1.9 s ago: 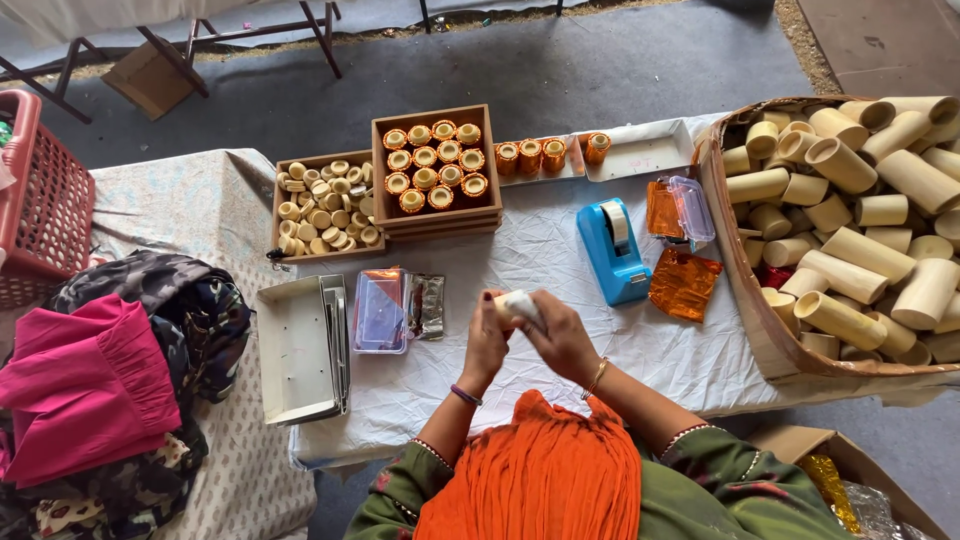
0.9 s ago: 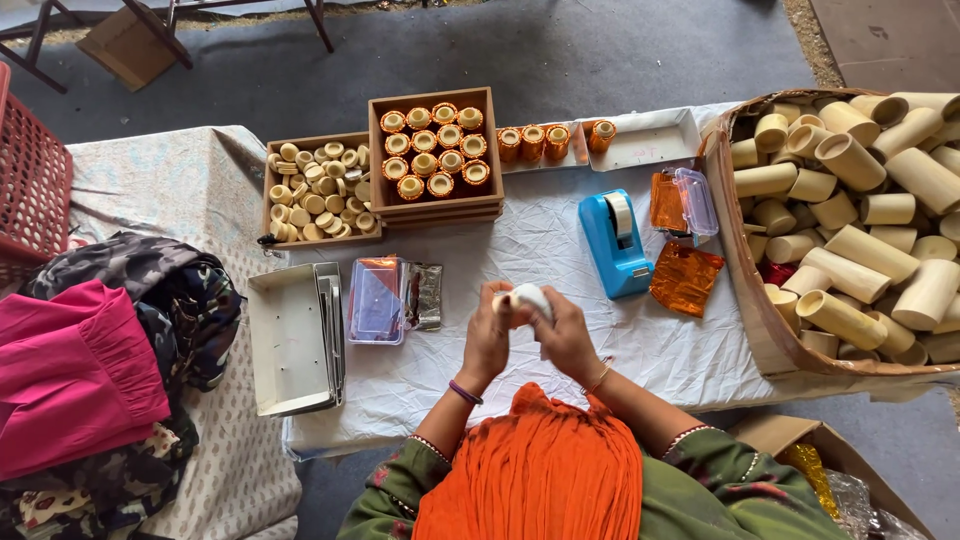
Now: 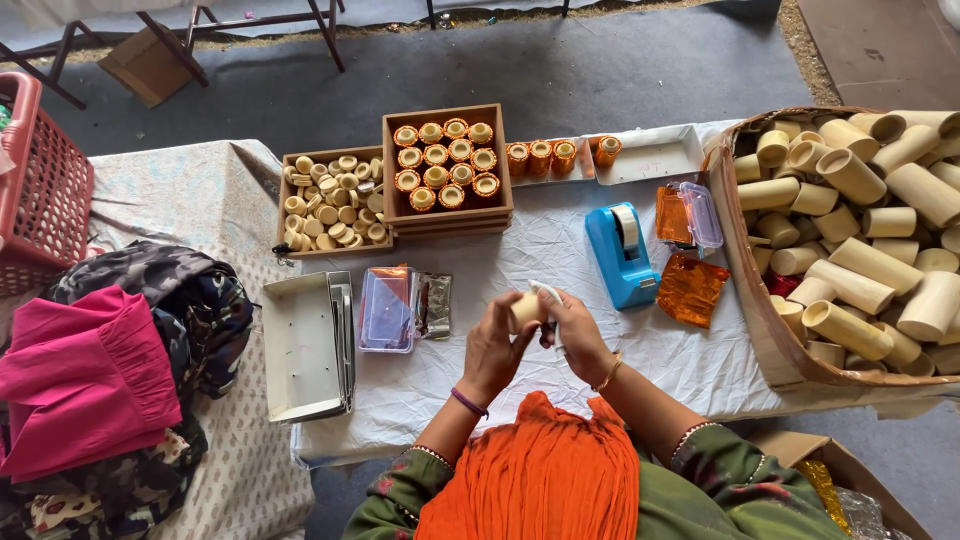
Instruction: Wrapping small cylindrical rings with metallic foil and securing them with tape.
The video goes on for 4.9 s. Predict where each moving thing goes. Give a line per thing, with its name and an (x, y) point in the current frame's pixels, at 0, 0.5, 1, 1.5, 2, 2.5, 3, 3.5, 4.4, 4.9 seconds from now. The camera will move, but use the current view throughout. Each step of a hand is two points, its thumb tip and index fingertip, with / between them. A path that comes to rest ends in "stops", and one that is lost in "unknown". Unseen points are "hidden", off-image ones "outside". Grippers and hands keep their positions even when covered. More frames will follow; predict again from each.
short cream cylindrical ring: (525, 307) (524, 302) (527, 299) (530, 305) (532, 328) hidden hidden hidden (532, 309) (539, 324)
white wiping cloth: (549, 301) (550, 293) (548, 288) (554, 287) (554, 314) (523, 305) (523, 303) (522, 300) (538, 291) (541, 306)
left hand: (537, 323)/(519, 295) (536, 315)/(519, 289) (535, 310)/(521, 282) (533, 310)/(530, 310) (517, 303)/(545, 288) (535, 313)/(522, 302) (527, 313)/(527, 301) (518, 306)/(521, 302) (514, 308)/(520, 308) (524, 316)/(534, 316)
right hand: (544, 289)/(528, 297) (544, 281)/(530, 292) (544, 282)/(530, 287) (547, 285)/(536, 286) (543, 332)/(545, 311) (523, 335)/(513, 295) (527, 317)/(522, 280) (524, 319)/(520, 282) (542, 288)/(521, 284) (555, 287)/(531, 294)

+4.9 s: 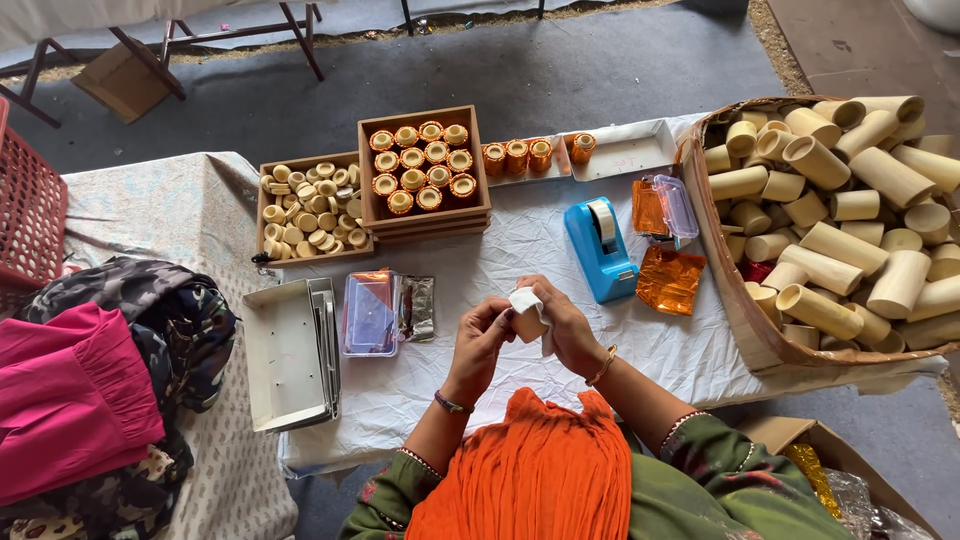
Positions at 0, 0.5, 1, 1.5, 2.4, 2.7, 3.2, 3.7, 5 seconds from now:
short cream cylindrical ring: (526, 321) (525, 323) (515, 316) (500, 311) (515, 310) (505, 305) (504, 310) (507, 301) (513, 311)
white wiping cloth: (528, 303) (539, 314) (534, 314) (515, 318) (534, 299) (522, 315) (520, 322) (516, 315) (535, 296)
left hand: (512, 314)/(522, 314) (508, 310)/(516, 313) (494, 304)/(511, 299) (482, 294)/(494, 292) (526, 320)/(514, 292) (488, 295)/(509, 300) (489, 298)/(507, 301) (482, 297)/(510, 301) (534, 332)/(522, 298)
right hand: (541, 284)/(518, 292) (541, 288)/(519, 304) (535, 288)/(513, 302) (507, 330)/(511, 322) (530, 298)/(520, 303) (513, 330)/(518, 316) (510, 331)/(516, 321) (509, 328)/(518, 312) (531, 293)/(516, 295)

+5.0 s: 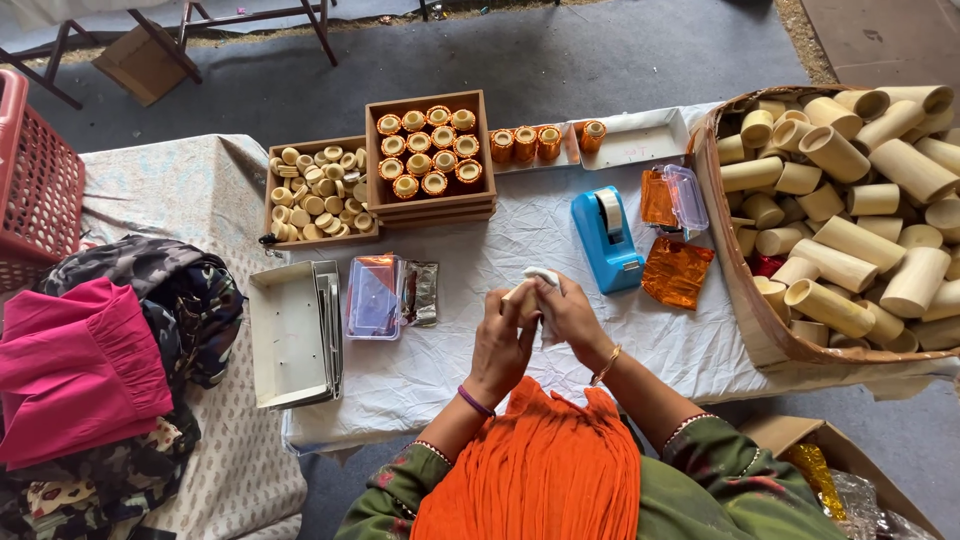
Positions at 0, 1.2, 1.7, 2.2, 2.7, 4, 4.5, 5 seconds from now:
short cream cylindrical ring: (521, 295) (524, 336) (516, 284) (524, 275) (544, 279) (563, 304) (565, 299) (562, 292)
white wiping cloth: (543, 282) (534, 313) (529, 281) (545, 271) (567, 266) (574, 292) (574, 287) (570, 281)
left hand: (540, 315)/(530, 282) (514, 324)/(527, 302) (511, 283)/(518, 280) (524, 284)/(523, 286) (540, 286)/(536, 286) (547, 306)/(544, 309) (548, 302)/(555, 294) (546, 296)/(556, 288)
right hand: (539, 278)/(524, 281) (531, 318)/(531, 315) (535, 283)/(524, 250) (549, 282)/(542, 249) (572, 273)/(553, 247) (562, 332)/(532, 295) (558, 324)/(533, 284) (559, 316)/(531, 268)

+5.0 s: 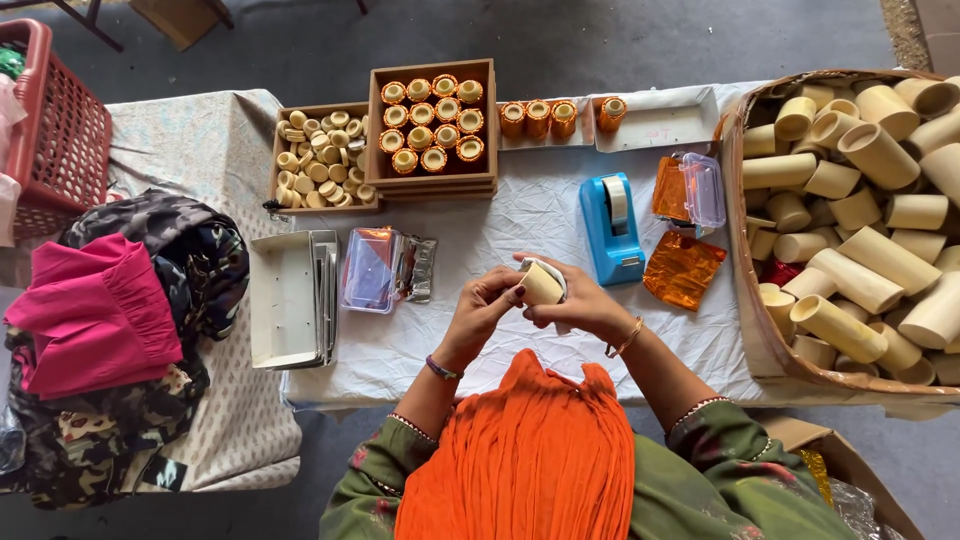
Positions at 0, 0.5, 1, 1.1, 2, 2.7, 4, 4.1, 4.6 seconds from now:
short cream cylindrical ring: (540, 287) (532, 288) (542, 284) (548, 287) (538, 277) (540, 294) (536, 304) (539, 301) (506, 265)
white wiping cloth: (550, 276) (541, 276) (524, 266) (528, 271) (552, 263) (553, 270) (533, 277) (540, 274) (571, 297)
left hand: (522, 290)/(535, 282) (518, 290)/(528, 283) (544, 309)/(548, 294) (549, 317)/(557, 300) (536, 294)/(535, 284) (554, 311)/(535, 268) (559, 317)/(547, 292) (556, 314)/(539, 285) (516, 276)/(508, 255)
right hand: (532, 312)/(514, 257) (521, 316)/(507, 255) (558, 248)/(520, 262) (562, 253)/(527, 268) (549, 291)/(529, 253) (553, 283)/(541, 252) (531, 290)/(531, 275) (540, 281)/(540, 269) (566, 301)/(566, 287)

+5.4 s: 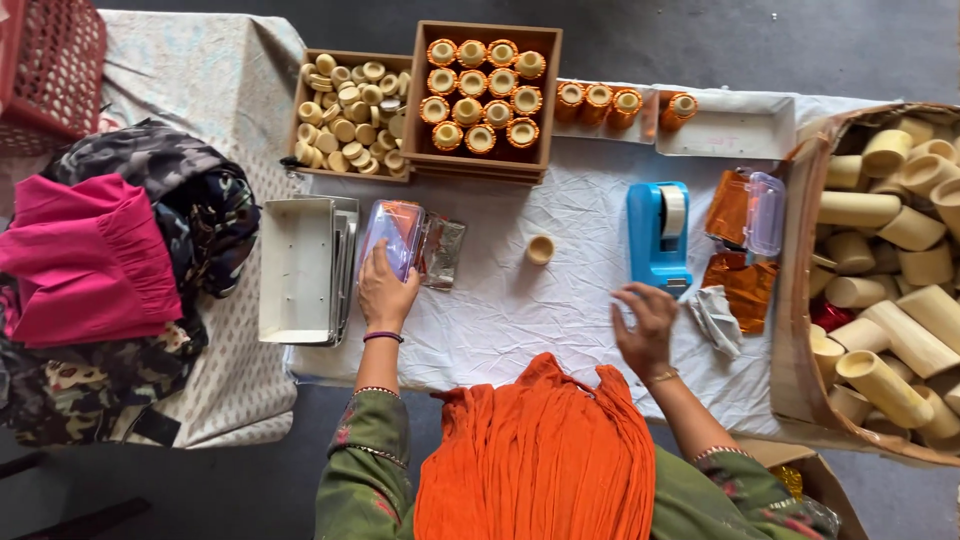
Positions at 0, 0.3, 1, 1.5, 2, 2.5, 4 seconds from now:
translucent purple plastic box: (390, 240) (373, 227) (371, 216) (375, 226) (381, 222) (382, 225) (387, 246)
orange and silver foil sheet: hidden hidden (423, 241) (421, 247) (429, 250) (478, 257) (496, 271)
left hand: (411, 268)/(383, 238) (384, 256)/(377, 233) (406, 251)/(379, 224) (411, 261)/(386, 227) (409, 254)/(382, 228) (407, 266)/(384, 229) (470, 266)/(468, 260)
right hand: (613, 307)/(615, 296) (514, 290)/(514, 285) (422, 252)/(430, 255) (428, 267)/(438, 270) (426, 264)/(430, 264) (508, 266)/(509, 262) (562, 289)/(564, 277)

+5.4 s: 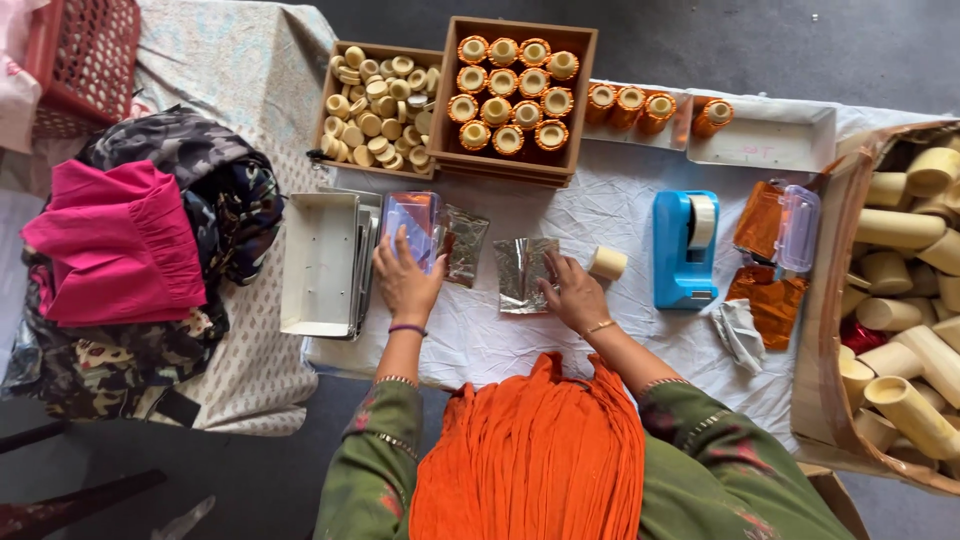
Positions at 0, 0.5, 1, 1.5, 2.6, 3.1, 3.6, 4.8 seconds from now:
orange and silver foil sheet: (526, 274) (502, 247) (449, 236) (457, 242) hidden hidden hidden hidden
orange and silver foil sheet: hidden hidden hidden hidden (434, 226) (490, 245) (534, 258) (556, 292)
orange and silver foil sheet: hidden hidden hidden hidden hidden hidden (486, 267) (502, 279)
left hand: (438, 257)/(400, 227) (419, 251)/(386, 217) (417, 252)/(392, 222) (426, 257)/(403, 227) (405, 254)/(396, 233) (469, 277)/(446, 226) (486, 267)/(490, 264) (494, 280)/(488, 255)
right hand: (540, 283)/(551, 250) (518, 247)/(525, 227) (462, 237)/(461, 222) (468, 290)/(453, 265) (440, 230)/(444, 233) (496, 254)/(501, 259) (564, 266)/(560, 272) (563, 311)/(574, 273)

